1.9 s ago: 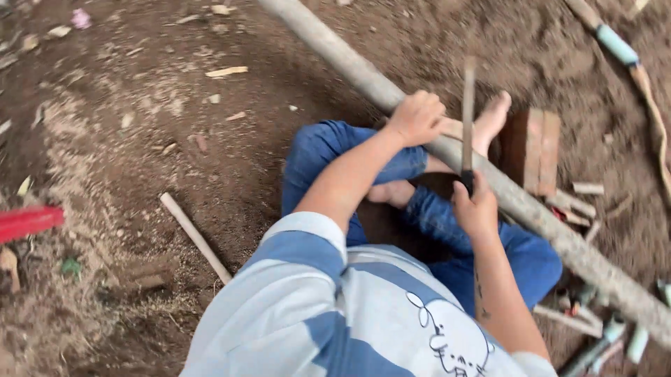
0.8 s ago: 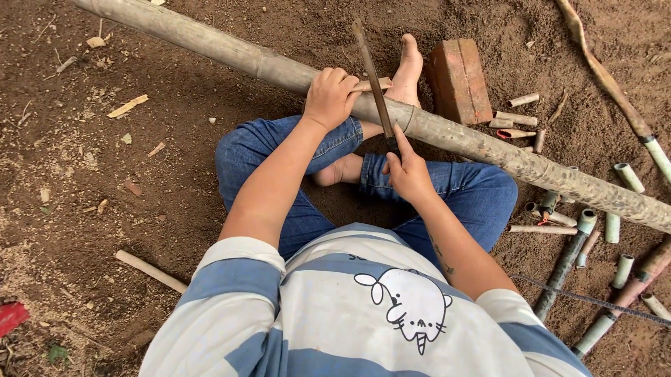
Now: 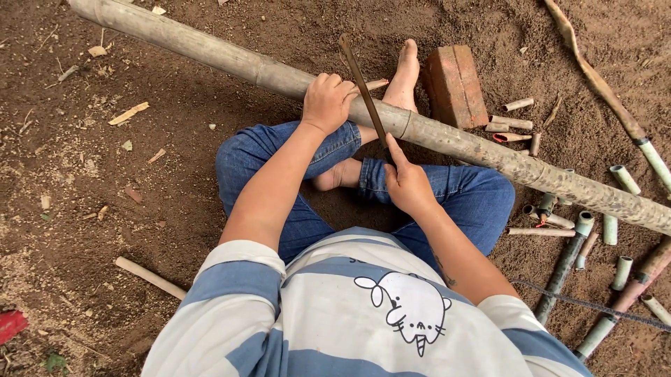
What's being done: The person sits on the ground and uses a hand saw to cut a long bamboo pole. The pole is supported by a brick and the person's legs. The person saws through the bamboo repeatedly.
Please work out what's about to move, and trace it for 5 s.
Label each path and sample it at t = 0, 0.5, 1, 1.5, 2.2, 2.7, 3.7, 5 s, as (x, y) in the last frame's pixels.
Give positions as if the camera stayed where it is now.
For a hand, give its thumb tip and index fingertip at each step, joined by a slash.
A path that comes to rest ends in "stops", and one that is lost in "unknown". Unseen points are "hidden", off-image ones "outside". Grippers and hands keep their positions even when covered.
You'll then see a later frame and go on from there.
hand saw: (366, 96) (371, 110) (367, 107) (363, 110) (361, 103) (360, 102) (361, 107) (361, 112)
long bamboo pole: (393, 120) (418, 133) (424, 157) stops
short tan pipe piece: (369, 87) (369, 94) (363, 95) (361, 100) (359, 103) (359, 103) (356, 98) (358, 104)
left hand: (358, 93)/(350, 91) (356, 94)/(348, 97) (349, 102)/(344, 106) (344, 102)/(341, 107) (344, 109)/(338, 108) (342, 107)/(337, 108) stops
right hand: (389, 166)/(390, 134) (386, 174)/(386, 139) (384, 166)/(385, 137) (382, 167)/(380, 140) (377, 159)/(374, 131) (376, 157)/(372, 130) (377, 157)/(374, 128) (377, 176)/(378, 141)

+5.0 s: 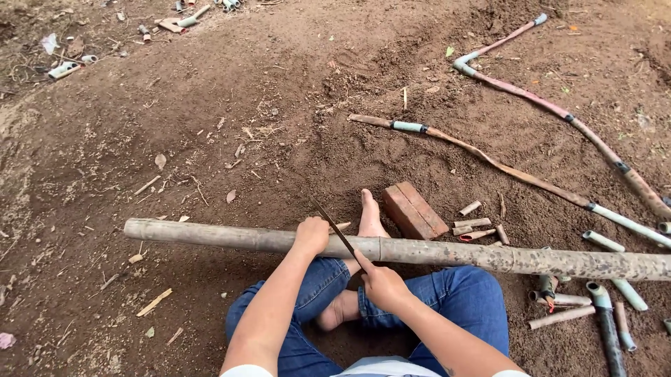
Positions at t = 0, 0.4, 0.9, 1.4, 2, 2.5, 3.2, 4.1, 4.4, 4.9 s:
right hand: (367, 279)/(359, 250) (359, 270)/(351, 246) (359, 265)/(350, 241) (356, 263)/(346, 238) (353, 262)/(347, 241) (354, 260)/(347, 239) (363, 272)/(355, 250) (363, 268)/(354, 247) (364, 272)/(356, 249) (361, 277)/(353, 253)

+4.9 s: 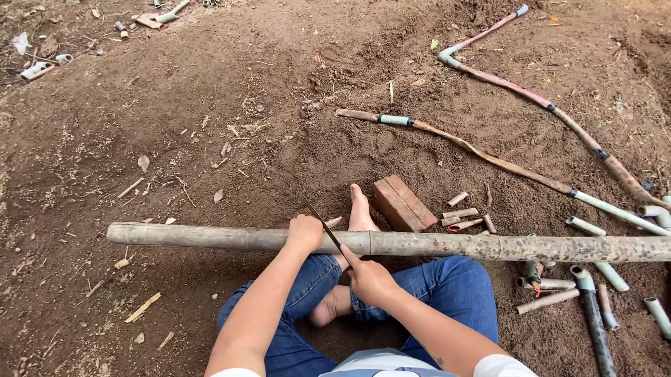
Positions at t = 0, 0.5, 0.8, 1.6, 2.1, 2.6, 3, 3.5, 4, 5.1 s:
right hand: (353, 270)/(345, 246) (352, 271)/(345, 246) (352, 270)/(345, 246) (358, 277)/(348, 248) (350, 262)/(340, 241) (347, 256)/(339, 236) (357, 267)/(349, 246) (354, 267)/(346, 244) (353, 266)/(344, 243) (362, 265)/(353, 238)

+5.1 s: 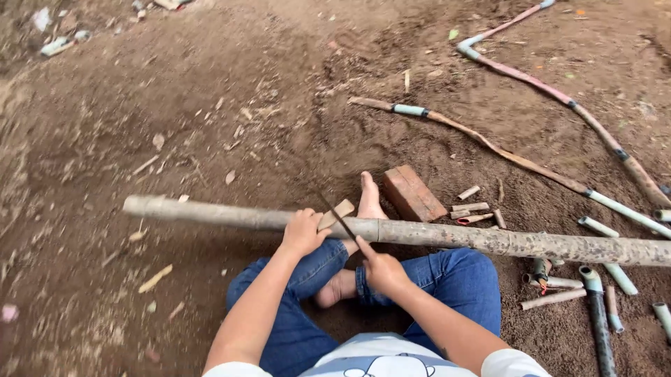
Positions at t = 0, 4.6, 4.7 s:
hand saw: (339, 218) (331, 190) (334, 191)
right hand: (367, 265)/(360, 237) (356, 226)/(348, 203) (361, 229)/(352, 206)

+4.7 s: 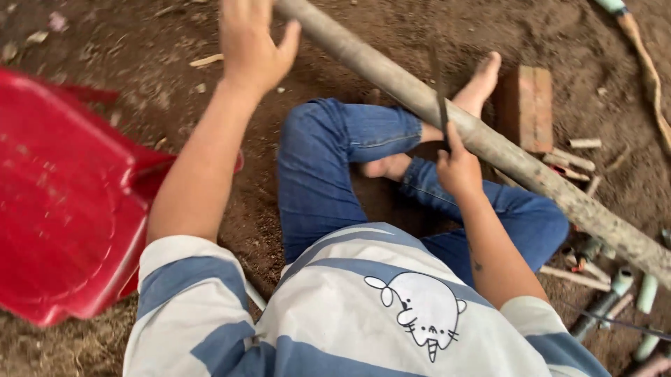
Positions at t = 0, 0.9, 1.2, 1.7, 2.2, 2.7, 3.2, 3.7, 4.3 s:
hand saw: (440, 94) (490, 145) (635, 237) (611, 206) (586, 156) (632, 158) (550, 179) (531, 170) (488, 141)
long bamboo pole: (477, 136) (467, 157) (479, 164) (485, 163) (483, 158) (466, 156) (514, 145) (485, 149) (486, 172)
short pipe piece with red tip: (568, 173) (568, 173) (568, 173) (568, 173) (575, 153) (560, 136) (394, 119) (394, 119) hidden
left hand: (293, 22)/outside (425, 111)/(420, 111) (419, 109)/(411, 108) (417, 109)/(409, 110) (409, 122)/(408, 109) (396, 120)/(390, 115) (370, 43)/(375, 47) (374, 57)/(375, 60) (359, 92)/(320, 97)
right hand: (444, 156)/(450, 124) (467, 223)/(496, 200) (582, 255)/(605, 251) (594, 217)/(601, 207) (583, 165)/(583, 169) (604, 161)/(603, 152) (510, 207)/(513, 193) (502, 198)/(507, 183) (473, 189)/(488, 175)

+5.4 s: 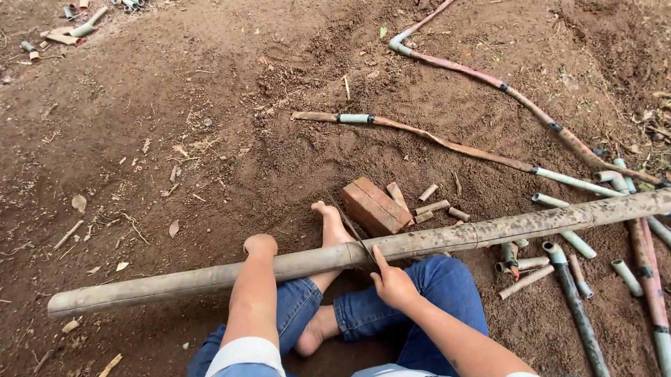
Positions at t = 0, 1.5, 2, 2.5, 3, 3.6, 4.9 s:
hand saw: (356, 235) (353, 250) (349, 224) (325, 229) (324, 235) (322, 233) (310, 226)
short pipe piece with red tip: hidden (290, 237) (327, 242) (333, 234) (334, 236) (336, 234) (328, 233)
left hand: (269, 243)/(266, 249) (296, 258)/(289, 251) (314, 250)/(310, 247) (322, 247)/(316, 245) (323, 246)/(315, 240) (325, 244)/(319, 242) (318, 242)/(315, 243)
right hand: (376, 272)/(376, 248) (363, 279)/(365, 251) (371, 283)/(372, 255) (359, 284)/(351, 256) (361, 294)/(352, 265) (362, 291)/(352, 262) (342, 267)/(331, 240)

